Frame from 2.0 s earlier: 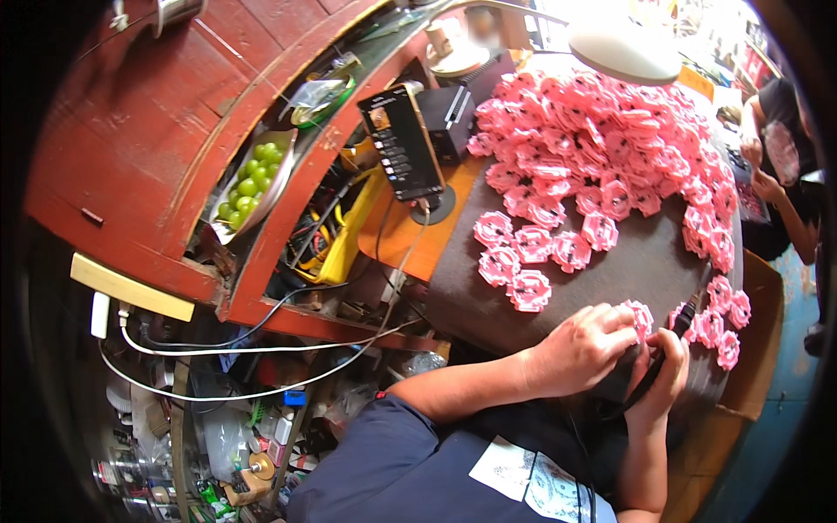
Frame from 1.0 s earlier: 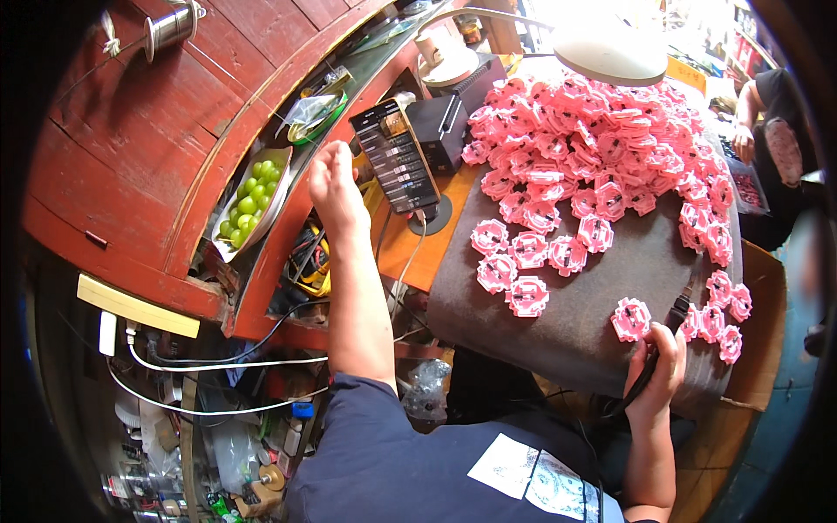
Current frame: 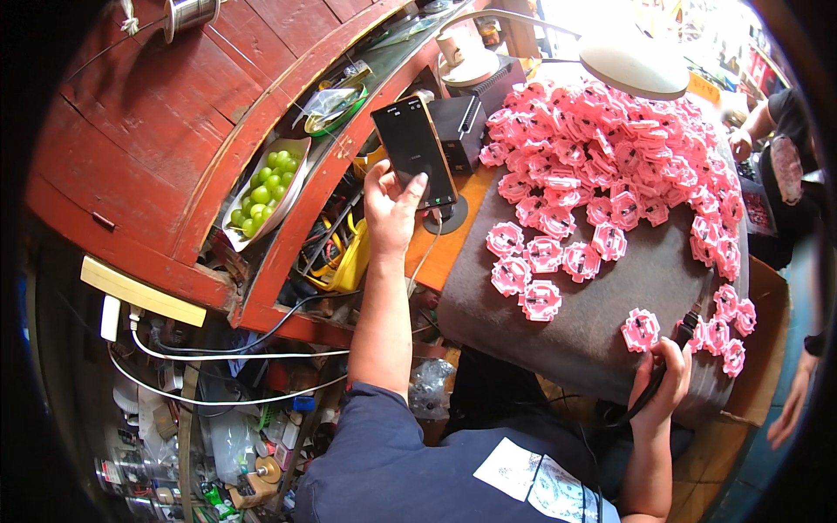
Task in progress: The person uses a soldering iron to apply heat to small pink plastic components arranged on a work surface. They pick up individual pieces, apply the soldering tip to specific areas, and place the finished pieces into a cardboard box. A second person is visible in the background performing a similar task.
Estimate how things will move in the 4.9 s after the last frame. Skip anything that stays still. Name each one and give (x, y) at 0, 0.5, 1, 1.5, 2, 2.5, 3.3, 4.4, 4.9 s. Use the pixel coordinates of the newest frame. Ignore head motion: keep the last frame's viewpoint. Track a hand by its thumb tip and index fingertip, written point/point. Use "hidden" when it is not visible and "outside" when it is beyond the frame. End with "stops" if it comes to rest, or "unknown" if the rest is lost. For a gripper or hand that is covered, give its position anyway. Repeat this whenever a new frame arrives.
black soldering iron: (681, 333) (681, 336) (680, 337) (679, 340) (679, 338) (686, 350) (673, 350) (648, 413) (642, 413)
left hand: (420, 177)/(393, 159) (390, 138)/(382, 133) (398, 127)/(392, 124) (590, 369)/(606, 341) (628, 358)/(645, 340) (630, 353)/(643, 342) (637, 354)/(648, 346) (629, 352)/(638, 342) (628, 352)/(638, 342)
right hand: (652, 355)/(663, 338) (652, 356)/(663, 339) (649, 357)/(660, 345) (646, 362)/(659, 347) (640, 363)/(657, 348) (640, 363)/(663, 351) (635, 367)/(650, 354) (638, 430)/(648, 419) (627, 433)/(637, 419)

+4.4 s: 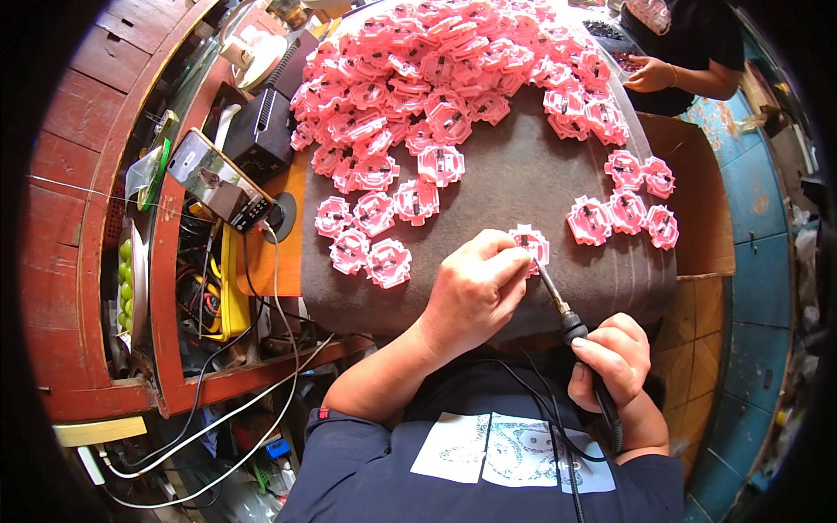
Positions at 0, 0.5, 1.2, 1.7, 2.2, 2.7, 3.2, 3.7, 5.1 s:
black soldering iron: (575, 332) (569, 334) (599, 297) (586, 229) (573, 218) (565, 217) (566, 221) (616, 195) (587, 219)
pink plastic component: (528, 247) (528, 247) (530, 248) (533, 246) (535, 246) (531, 250) (528, 249) (581, 217) (588, 212)
pink plastic component: (441, 165) (441, 165) (441, 165) (441, 165) (441, 165) (441, 165) (441, 165) (477, 164) (536, 239)
left hand: (523, 272)/(529, 257) (523, 272)/(529, 257) (524, 272)/(530, 257) (530, 273)/(532, 256) (532, 274)/(534, 253) (527, 278)/(533, 257) (492, 230)/(491, 203) (476, 193)/(472, 179) (541, 276)/(547, 251)
right hand: (576, 353)/(576, 342) (564, 360)/(563, 346) (583, 330)/(593, 315) (540, 286)/(557, 240) (535, 277)/(548, 229) (535, 275)/(541, 228) (537, 272)/(543, 232) (585, 235)/(597, 194) (554, 265)/(560, 246)

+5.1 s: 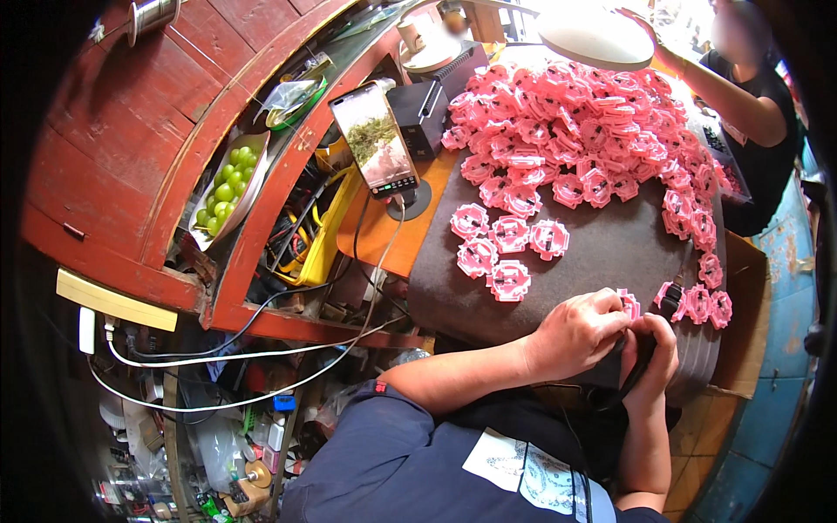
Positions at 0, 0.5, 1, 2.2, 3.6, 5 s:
black soldering iron: (668, 303) (674, 313) (660, 325) (632, 386) (672, 322) (653, 297)
right hand: (629, 332)/(643, 318) (629, 338)/(649, 323) (617, 343)/(634, 332) (621, 410)/(631, 391) (631, 348)/(653, 330) (614, 337)/(640, 303)

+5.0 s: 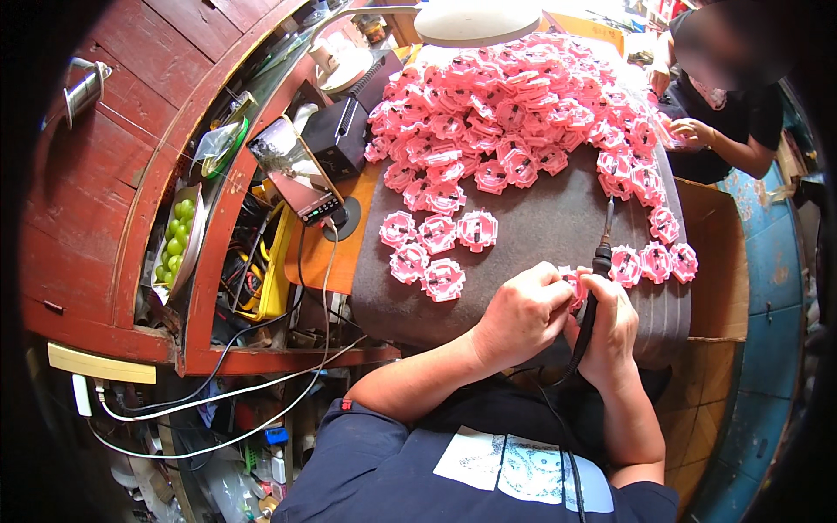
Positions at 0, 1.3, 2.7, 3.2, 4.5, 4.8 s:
black soldering iron: (600, 265) (602, 271) (601, 272) (613, 279) (590, 344) (584, 357)
pink plastic component: (574, 288) (598, 265) stops
pink plastic component: (477, 230) (554, 293) (559, 285) stops
left hand: (566, 308)/(571, 294) (544, 322)/(551, 302) (562, 318)/(571, 297) (557, 307)/(562, 294) (549, 302)/(551, 296) (549, 302)/(551, 297)
right hand: (568, 313)/(585, 275) (571, 309)/(581, 282) (577, 313)/(587, 285) (573, 318)/(587, 297) (577, 381)/(589, 351) (582, 387)/(583, 365)

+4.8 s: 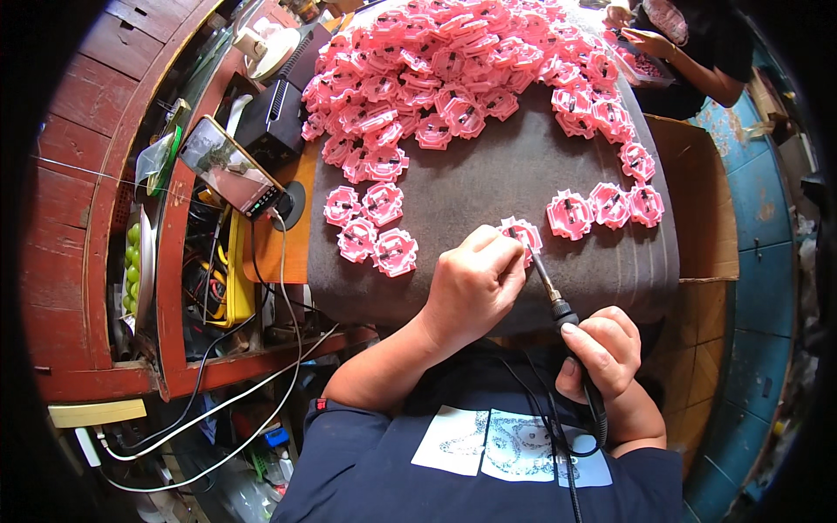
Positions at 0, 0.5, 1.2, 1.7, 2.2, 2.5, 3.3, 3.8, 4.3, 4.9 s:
black soldering iron: (565, 318) (562, 319) (576, 311) (597, 242) (594, 224) (589, 223) (584, 224) (585, 221) (572, 201) (553, 220)
pink plastic component: (521, 241) (522, 240) (521, 241) (527, 238) (528, 238) (527, 237) (528, 238) (526, 239) (536, 234) (547, 215)
pink plastic component: (394, 251) (394, 251) (394, 251) (394, 251) (394, 251) (394, 251) (394, 251) (394, 251) (400, 250) (497, 246)
left hand: (518, 259)/(520, 254) (518, 260)/(520, 254) (522, 260)/(522, 253) (532, 258)/(527, 254) (534, 260)/(530, 251) (532, 260)/(529, 251) (533, 261)/(530, 251) (527, 260)/(526, 250) (426, 284)/(416, 260) (508, 277)/(506, 257)
right hand: (567, 351)/(564, 327) (564, 352)/(560, 328) (574, 346)/(575, 322) (575, 282)/(579, 262) (561, 269)/(570, 237) (557, 269)/(567, 236) (540, 276)/(560, 234) (536, 276)/(559, 234) (536, 254)/(552, 210) (533, 263)/(526, 244)

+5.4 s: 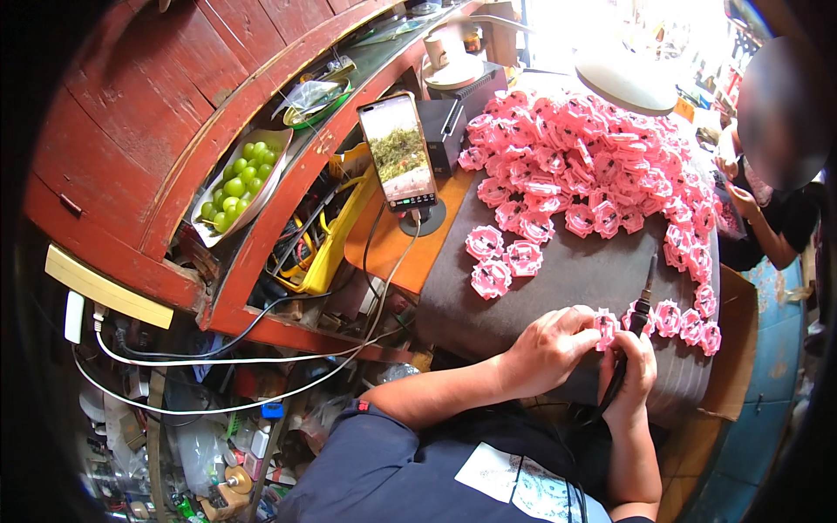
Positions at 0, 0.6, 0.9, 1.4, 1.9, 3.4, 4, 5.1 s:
black soldering iron: (637, 320) (643, 319) (646, 343) (635, 336) (641, 339) (615, 391) (614, 393) (646, 361)
right hand: (612, 351)/(616, 336) (612, 352)/(620, 337) (610, 361)/(621, 352) (598, 364)/(612, 347) (601, 365)/(619, 348) (604, 418)/(616, 399) (604, 419)/(614, 401) (631, 384)/(644, 367)

